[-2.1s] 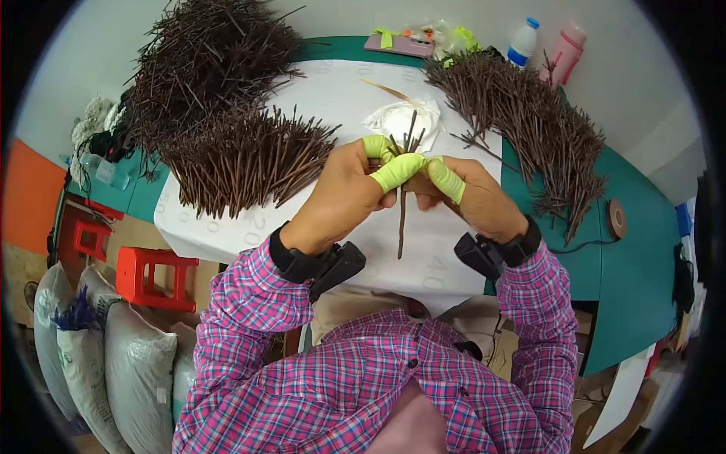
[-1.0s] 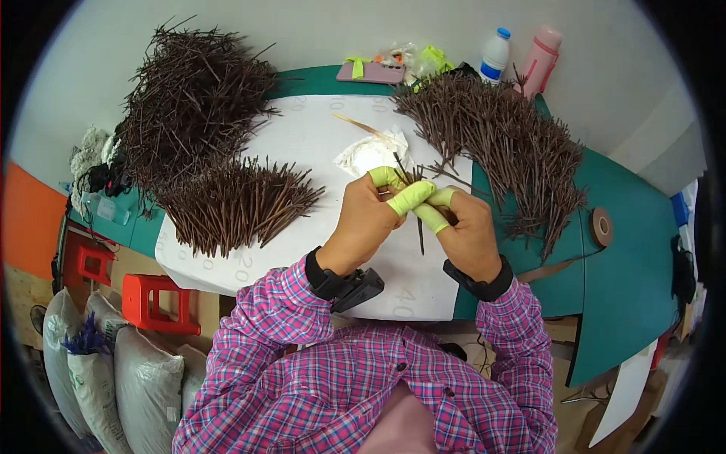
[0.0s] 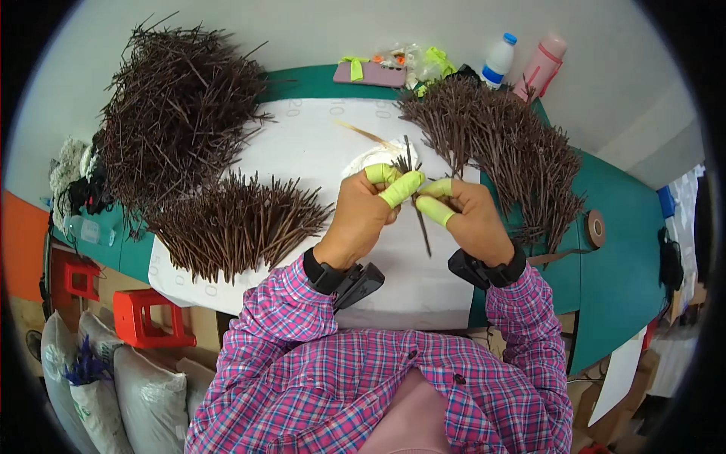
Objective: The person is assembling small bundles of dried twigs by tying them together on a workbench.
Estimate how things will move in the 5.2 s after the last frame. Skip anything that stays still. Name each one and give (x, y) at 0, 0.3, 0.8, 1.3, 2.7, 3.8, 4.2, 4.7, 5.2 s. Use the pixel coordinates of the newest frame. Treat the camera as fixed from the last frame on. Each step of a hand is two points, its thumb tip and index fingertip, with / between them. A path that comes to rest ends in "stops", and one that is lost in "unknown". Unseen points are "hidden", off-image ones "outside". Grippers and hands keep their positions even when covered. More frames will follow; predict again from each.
brown branched twig: (416, 199) (418, 202) (435, 198) (430, 213) (428, 210) (420, 199) stops
brown tape strip on a roll: (447, 203) (461, 238) (463, 210) (460, 220) stops
left hand: (414, 179)/(407, 191) (420, 179)/(408, 191) (411, 181)/(417, 184) (430, 203)/(433, 205) (423, 199)/(433, 202) (427, 205)/(428, 208) stops
right hand: (425, 209)/(420, 200) (432, 207)/(427, 200) (440, 211)/(439, 199) (443, 222)/(438, 216) (438, 224)/(434, 218) stops

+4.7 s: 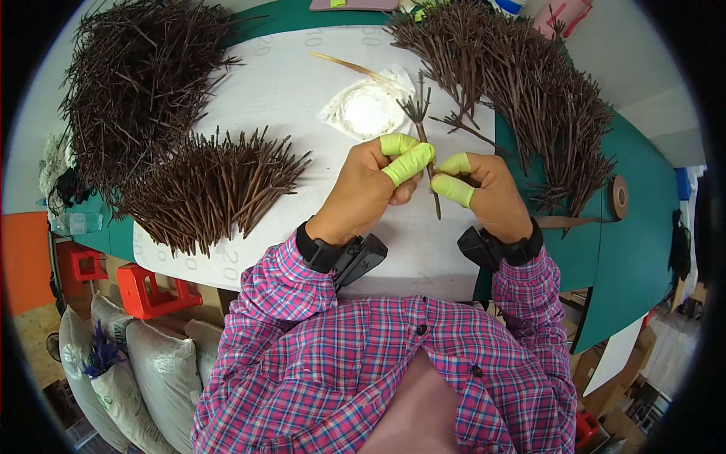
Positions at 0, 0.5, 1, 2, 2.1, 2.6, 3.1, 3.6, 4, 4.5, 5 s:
brown branched twig: (423, 138) (417, 142) (409, 145) (408, 139) (407, 139) (408, 135) (403, 144) (402, 138) (402, 133) (401, 133) (405, 122)
left hand: (426, 154)/(430, 161) (424, 159)/(433, 162) (424, 154)/(419, 167) (431, 154)/(425, 167) (431, 158)/(422, 171) stops

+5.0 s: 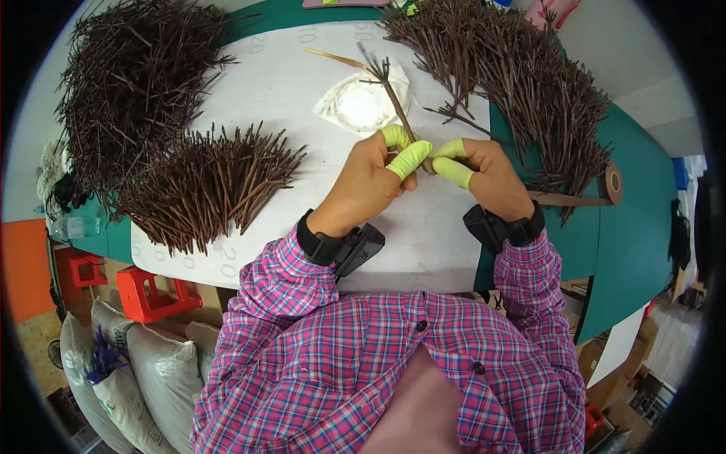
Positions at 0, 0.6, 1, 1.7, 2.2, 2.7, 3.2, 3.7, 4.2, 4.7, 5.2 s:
brown branched twig: (399, 113) (396, 104) (381, 98) (354, 98) (352, 105) (348, 115) (305, 102) (308, 102) (323, 110) (327, 114) (339, 114)
brown tape strip on a roll: (462, 163) (458, 157) (467, 138) (436, 195) stops
left hand: (422, 151)/(422, 156) (423, 152)/(424, 153) (412, 136)/(423, 139) (395, 124)/(408, 125) (396, 130)/(412, 132) (396, 135)/(406, 132) (361, 113)/(367, 108) (333, 103)/(340, 98) (364, 118)/(373, 114) (365, 119)/(375, 117) (374, 126)/(385, 127)
right hand: (439, 168)/(433, 166) (441, 161)/(434, 164) (471, 121)/(453, 124) (442, 148)/(437, 130) (430, 148)/(432, 133) (436, 158)/(440, 138) (435, 130)/(432, 109) (411, 121)/(403, 112) (425, 125)/(404, 111) (428, 131)/(401, 116) (413, 143)/(404, 125)

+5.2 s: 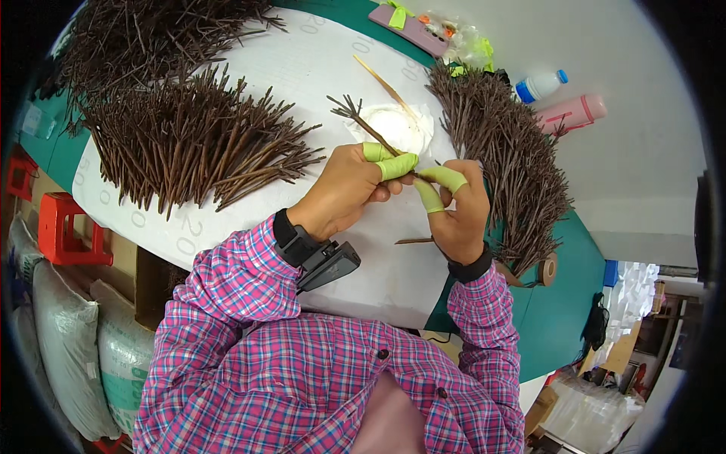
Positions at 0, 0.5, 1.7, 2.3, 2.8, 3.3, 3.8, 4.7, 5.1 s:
brown branched twig: (377, 136) (391, 135) (394, 136) (386, 139) (397, 142) (383, 150) (386, 154) (379, 149) (357, 147)
left hand: (407, 162)/(412, 166) (423, 173)/(428, 176) (420, 164)/(423, 171) (413, 161)/(411, 170) (423, 172)/(425, 173) (417, 170)/(418, 175) (421, 185)/(422, 184) (409, 171)/(408, 179) (378, 189)/(365, 186)
right hand: (426, 190)/(431, 173) (438, 186)/(428, 186) (430, 198)/(431, 189) (455, 196)/(455, 184) (432, 203)/(430, 192) (430, 204)/(424, 197) (437, 198)/(430, 194) (444, 197)/(442, 184) (462, 196)/(458, 185)

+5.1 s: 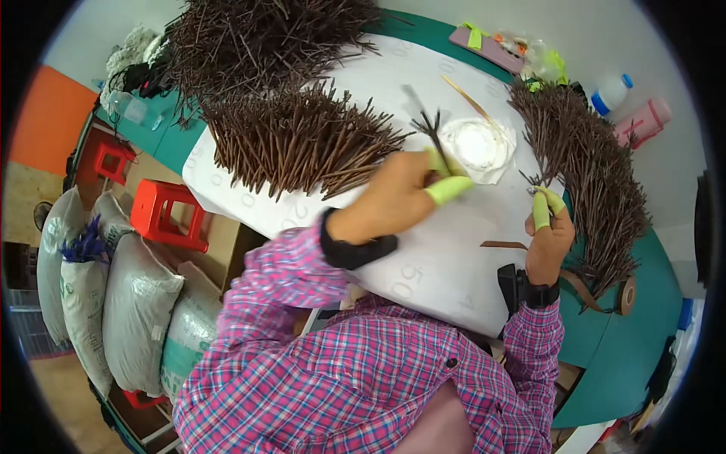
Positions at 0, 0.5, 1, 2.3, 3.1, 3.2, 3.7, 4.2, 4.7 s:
brown branched twig: (531, 180) (531, 180) (531, 180) (507, 187) (502, 179) stops
left hand: (457, 184)/(446, 183) (348, 167)/(326, 158) (447, 211)/(436, 200) (505, 195)/(501, 185) (500, 183)/(501, 184) (499, 183)/(503, 187) (500, 181)/(504, 185) (493, 179)/(504, 187) (500, 181)/(506, 186)
right hand: (537, 198)/(533, 188) (581, 216)/(591, 197) (554, 217)/(560, 196) (535, 203)/(522, 194) (533, 207)/(525, 182) (536, 207)/(532, 181) (534, 206)/(533, 179) (534, 211)/(527, 177) (549, 211)/(527, 178)

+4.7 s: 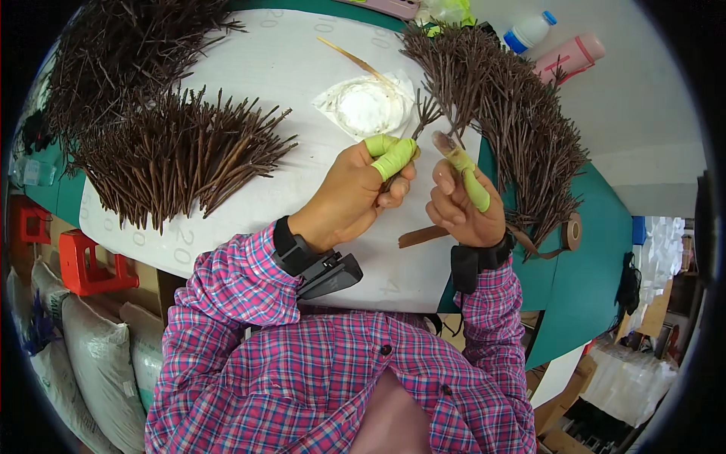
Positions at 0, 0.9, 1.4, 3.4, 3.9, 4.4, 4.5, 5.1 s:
brown branched twig: (412, 141) (398, 123) (371, 122) (396, 124) (422, 157) (420, 161) (427, 171) (406, 137)
brown tape strip on a roll: (425, 235) (425, 235) (417, 225) (407, 216) (437, 184) (440, 175) (449, 190) (447, 159)
left hand: (404, 150)/(414, 153) (398, 135)/(397, 134) (387, 139)/(389, 135) (391, 134)/(403, 130) (416, 167)/(422, 163) (414, 167)/(423, 165) (422, 176)/(428, 171) (406, 149)/(410, 143)
right hand: (472, 174)/(440, 139) (454, 207)/(445, 175) (439, 231)/(427, 199) (422, 223)/(420, 188) (443, 193)/(462, 142) (445, 191)/(461, 140) (442, 188)/(461, 139) (442, 171)/(441, 153)

